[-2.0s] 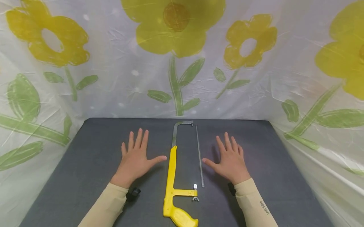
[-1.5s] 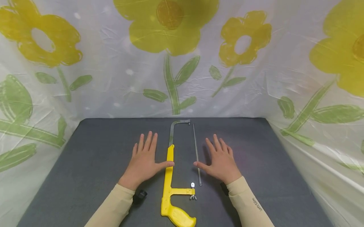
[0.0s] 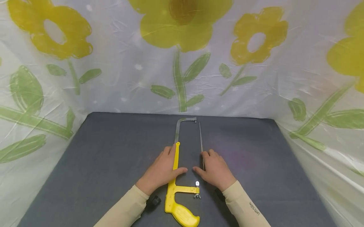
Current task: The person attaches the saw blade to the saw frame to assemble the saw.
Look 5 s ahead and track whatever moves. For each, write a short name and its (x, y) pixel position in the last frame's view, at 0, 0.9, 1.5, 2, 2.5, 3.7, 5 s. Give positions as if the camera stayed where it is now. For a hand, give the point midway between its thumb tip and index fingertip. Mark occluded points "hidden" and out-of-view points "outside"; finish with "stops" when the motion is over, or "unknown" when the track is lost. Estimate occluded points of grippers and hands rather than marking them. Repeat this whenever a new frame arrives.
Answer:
right hand: (195, 161) (202, 165) (202, 166) (203, 166) (202, 167) (201, 166) (201, 162)

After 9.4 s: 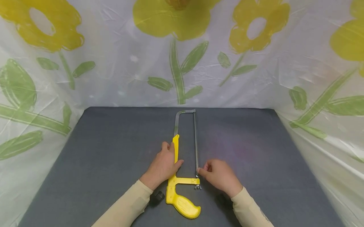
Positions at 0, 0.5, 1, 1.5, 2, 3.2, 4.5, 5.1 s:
right hand: (197, 173) (193, 187) (193, 187) (194, 186) (195, 185) (198, 185) (199, 185) (193, 187)

